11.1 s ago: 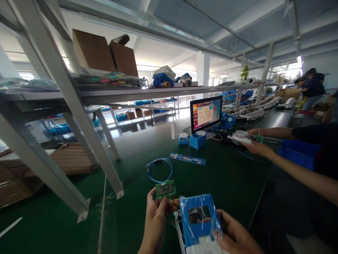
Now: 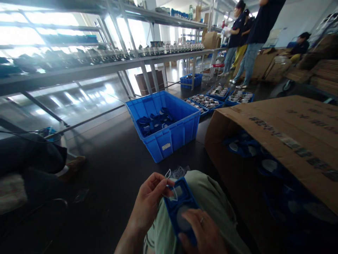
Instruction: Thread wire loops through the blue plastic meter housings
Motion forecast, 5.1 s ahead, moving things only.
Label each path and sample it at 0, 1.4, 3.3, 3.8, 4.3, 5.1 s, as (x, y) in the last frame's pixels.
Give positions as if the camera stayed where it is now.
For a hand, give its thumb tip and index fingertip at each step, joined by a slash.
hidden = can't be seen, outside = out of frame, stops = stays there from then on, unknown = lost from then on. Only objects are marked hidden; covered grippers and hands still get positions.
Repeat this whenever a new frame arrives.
blue plastic meter housing: (183, 210) (183, 210) hidden (200, 248) outside outside
left hand: (168, 179)/(167, 184) (166, 191)/(162, 200) unknown
right hand: (184, 233)/(183, 215) (182, 179)/(185, 181) unknown

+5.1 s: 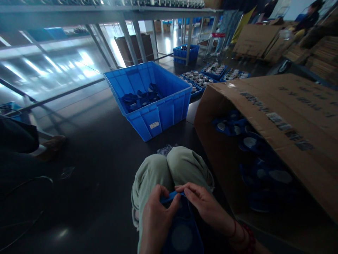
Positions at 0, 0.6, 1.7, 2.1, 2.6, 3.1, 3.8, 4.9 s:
blue plastic meter housing: (181, 226) (182, 232) (183, 241) (183, 243) (183, 243) (184, 250) (185, 252) outside
left hand: (177, 194)/(168, 199) (179, 198)/(171, 204) (180, 205)/(172, 210) (180, 205)/(172, 210) (163, 207)/(171, 205) (160, 216)/(170, 210) (162, 218)/(169, 214) (176, 245)/(180, 234)
right hand: (184, 188)/(175, 191) (184, 199)/(176, 196) (186, 207)/(177, 204) (186, 205)/(179, 203) (190, 200)/(182, 201) (190, 208)/(182, 206) (189, 212)/(182, 209) (195, 228)/(186, 213)

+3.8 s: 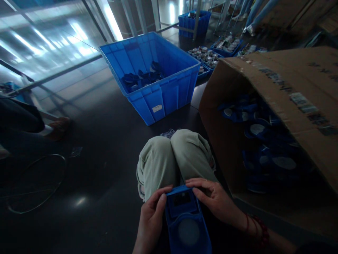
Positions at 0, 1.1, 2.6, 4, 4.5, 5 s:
left hand: (166, 194)/(172, 190) (179, 216)/(183, 208) (169, 217)/(174, 207) (184, 215)/(172, 195) (184, 210)/(177, 195) (188, 213)/(179, 197)
right hand: (193, 189)/(185, 187) (198, 204)/(189, 191) (197, 209)/(189, 188) (194, 217)/(193, 188) (194, 215)/(192, 188) (192, 213)/(193, 189)

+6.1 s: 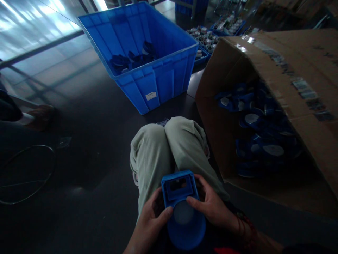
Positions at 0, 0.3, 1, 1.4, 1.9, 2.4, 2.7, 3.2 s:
left hand: (172, 204)/(168, 185) (172, 204)/(168, 184) (171, 199)/(170, 183) (174, 198)/(172, 181) (178, 198)/(172, 183) stops
right hand: (187, 198)/(188, 176) (187, 199)/(188, 177) (187, 196)/(189, 176) (187, 195)/(189, 175) (195, 198)/(188, 175) (201, 195)/(188, 174) (194, 179)/(185, 169) (198, 199)/(188, 171)

